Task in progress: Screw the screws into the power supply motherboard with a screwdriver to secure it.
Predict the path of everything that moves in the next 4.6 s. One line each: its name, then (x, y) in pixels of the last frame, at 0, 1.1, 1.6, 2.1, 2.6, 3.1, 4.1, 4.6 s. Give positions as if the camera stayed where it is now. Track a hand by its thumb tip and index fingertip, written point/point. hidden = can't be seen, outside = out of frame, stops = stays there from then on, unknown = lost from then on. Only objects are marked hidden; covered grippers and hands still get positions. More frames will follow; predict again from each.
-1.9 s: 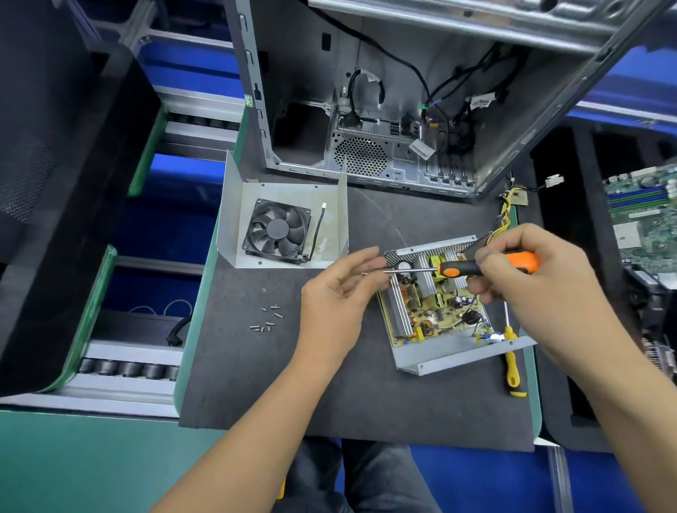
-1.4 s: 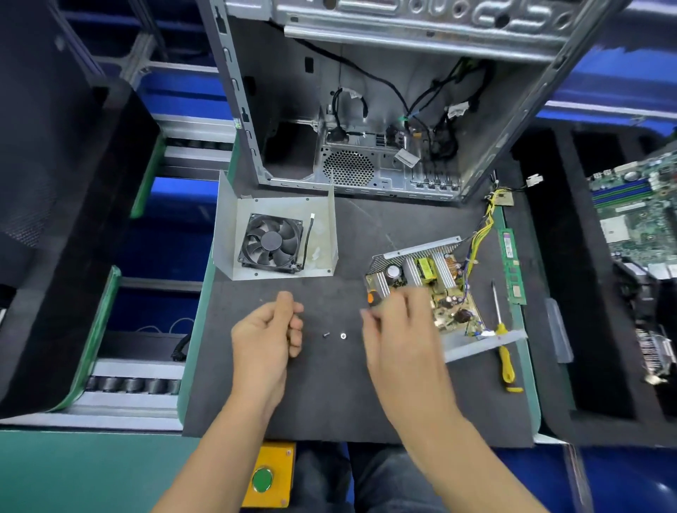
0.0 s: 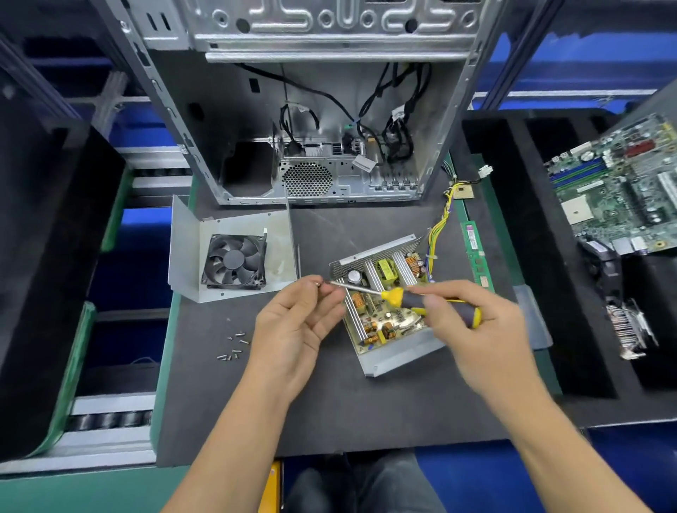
yellow and black screwdriver: (404, 299) (369, 287) (381, 256) (380, 249) (391, 242) (368, 243) (346, 253) (345, 254)
small metal screw: (327, 281) (301, 278) (316, 276) (320, 280) (320, 277) hidden hidden hidden
left hand: (311, 284)/(323, 280) (298, 280)/(308, 275) (311, 278)/(319, 273) (323, 290)/(322, 277) (345, 314)/(311, 270) (366, 328)/(318, 262) stops
right hand: (423, 299)/(412, 295) (388, 270)/(381, 298) (391, 244)/(410, 247) (382, 231)/(398, 241) (395, 227)/(418, 239) (357, 240)/(379, 237) (338, 262)/(343, 245) (343, 262)/(339, 250)

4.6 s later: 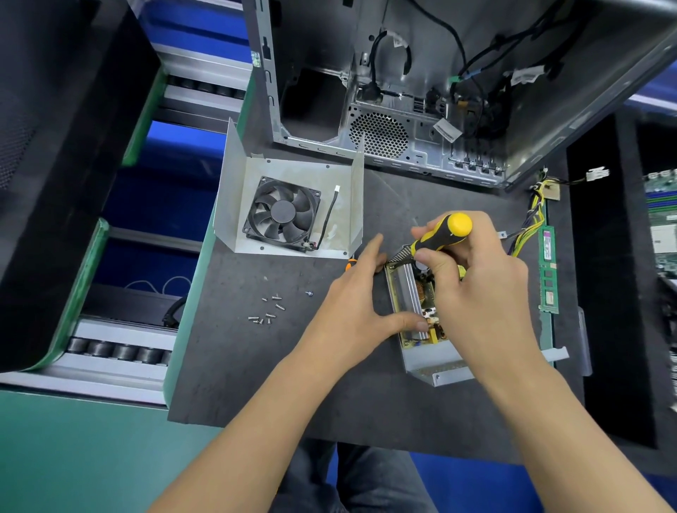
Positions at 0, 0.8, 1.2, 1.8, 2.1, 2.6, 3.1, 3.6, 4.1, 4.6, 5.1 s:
yellow and black screwdriver: (432, 240) (428, 240) (433, 240) (425, 243) (417, 248) (410, 260) (407, 255) (412, 254) (453, 237) (463, 243) (468, 238)
left hand: (433, 328)/(380, 233) (434, 326)/(380, 232) (400, 279)/(394, 245) (399, 255)/(405, 239) (404, 273)/(394, 235) (341, 308)/(327, 290) (333, 301)/(328, 287) (335, 300)/(331, 290) (334, 299)/(332, 287) (389, 262)/(378, 270) (378, 267)/(383, 264)
right hand: (427, 250)/(431, 235) (418, 248)/(429, 235) (419, 248)/(437, 238) (409, 260)/(434, 194) (416, 236)/(431, 226) (393, 240)/(421, 223) (414, 237)/(423, 224) (425, 230)/(418, 218) (457, 207)/(462, 221) (474, 220)/(474, 230) (480, 218)/(482, 229)

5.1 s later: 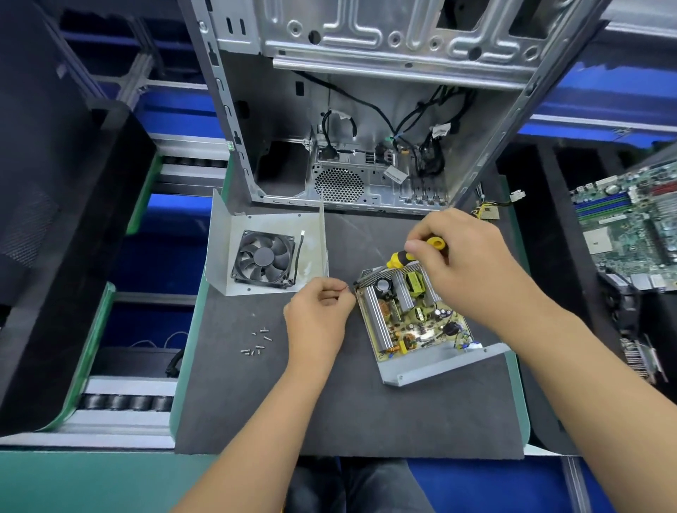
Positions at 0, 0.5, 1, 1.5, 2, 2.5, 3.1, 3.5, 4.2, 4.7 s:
yellow and black screwdriver: (402, 259) (413, 268) (412, 271) (411, 276) (422, 262) (424, 258) (392, 256) (386, 262) (377, 265) (374, 265)
left hand: (347, 293)/(350, 290) (353, 296)/(349, 286) (347, 287)/(344, 281) (348, 286)/(347, 277) (363, 288)/(358, 278) (368, 308)/(344, 274) (398, 352)/(350, 260) stops
right hand: (409, 243)/(410, 252) (433, 250)/(430, 259) (433, 252)/(430, 261) (431, 257)/(429, 267) (427, 248)/(433, 256) (429, 244)/(433, 252) (375, 263)/(395, 254) (370, 271)/(386, 257) (365, 275)/(377, 262) (361, 275)/(374, 261)

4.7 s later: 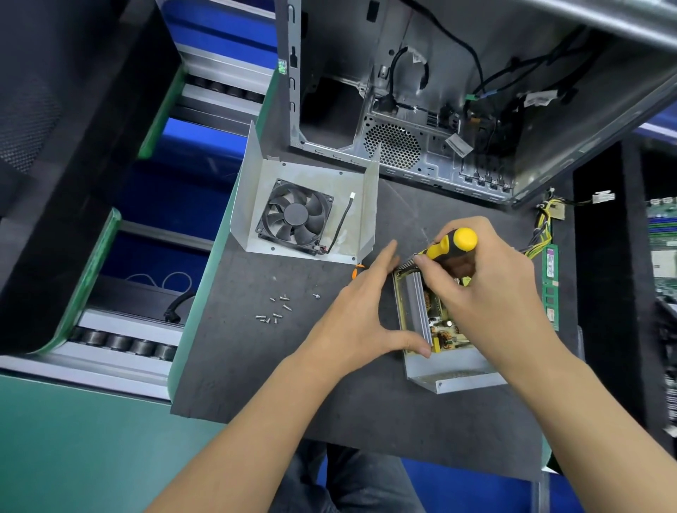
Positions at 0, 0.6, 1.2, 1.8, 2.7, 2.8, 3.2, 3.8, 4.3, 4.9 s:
yellow and black screwdriver: (437, 251) (438, 248) (430, 252) (428, 259) (429, 257) (428, 259) (441, 263) stops
left hand: (439, 353)/(395, 238) (368, 298)/(390, 259) (383, 288)/(393, 261) (391, 283)/(385, 269) (387, 280)/(384, 276) (385, 281)/(384, 276) (384, 280)/(385, 274) (378, 279)/(381, 275) (384, 286)/(386, 280) (384, 286)/(386, 280)
right hand: (417, 260)/(438, 246) (417, 259)/(439, 247) (426, 256)/(437, 229) (421, 247)/(439, 228) (426, 240)/(436, 235) (418, 241)/(444, 237) (441, 245)/(462, 252) (444, 248)/(460, 255) (447, 251)/(464, 260) (451, 248)/(467, 260)

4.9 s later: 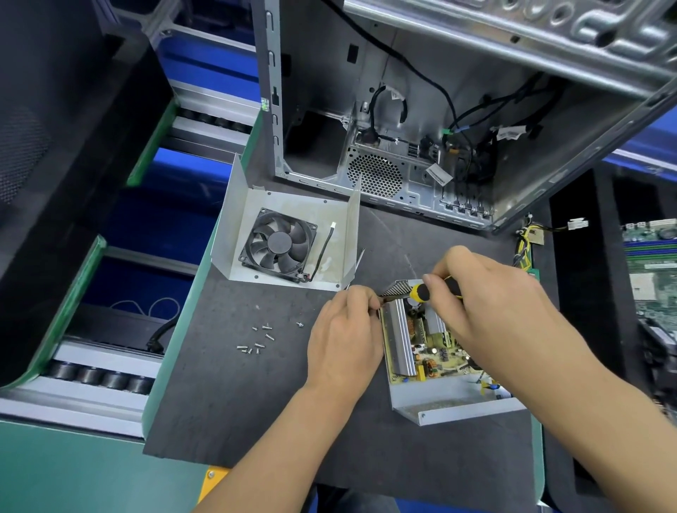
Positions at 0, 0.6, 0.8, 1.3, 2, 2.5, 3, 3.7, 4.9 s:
yellow and black screwdriver: (421, 292) (431, 290) (436, 291) (440, 289) (438, 288) (437, 289) (437, 291) (434, 290) (433, 277)
left hand: (368, 313)/(370, 307) (371, 307)/(371, 298) (364, 302)/(367, 298) (362, 299)/(367, 296) (362, 297)/(367, 295) (362, 296)/(365, 293) (364, 297)/(367, 293) (367, 298)/(369, 292) (383, 296)/(384, 289)
right hand: (428, 277)/(445, 288) (448, 274)/(457, 287) (456, 274)/(463, 290) (464, 271)/(469, 289) (466, 267)/(468, 288) (463, 273)/(468, 292) (459, 278)/(465, 295) (450, 266)/(465, 288) (420, 278)/(450, 262)

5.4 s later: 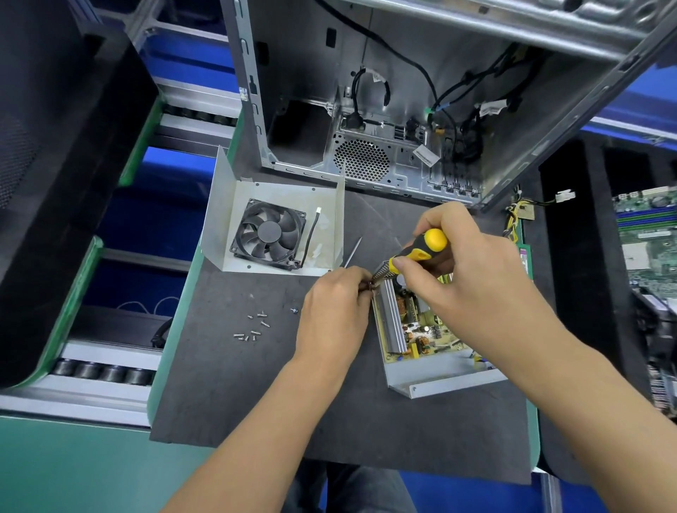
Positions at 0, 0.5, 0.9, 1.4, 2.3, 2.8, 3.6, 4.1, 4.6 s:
left hand: (365, 289)/(369, 278) (366, 291)/(364, 257) (369, 295)/(367, 260) (369, 294)/(367, 259) (359, 282)/(364, 278) (363, 279)/(364, 277) (363, 292)/(366, 286) (359, 294)/(360, 292) (357, 296)/(359, 294)
right hand: (395, 262)/(418, 242) (400, 262)/(421, 243) (400, 259)/(421, 244) (394, 265)/(413, 247) (393, 266)/(415, 249) (386, 267)/(406, 254) (397, 273)/(404, 264) (389, 259)/(408, 252) (398, 258)/(416, 255)

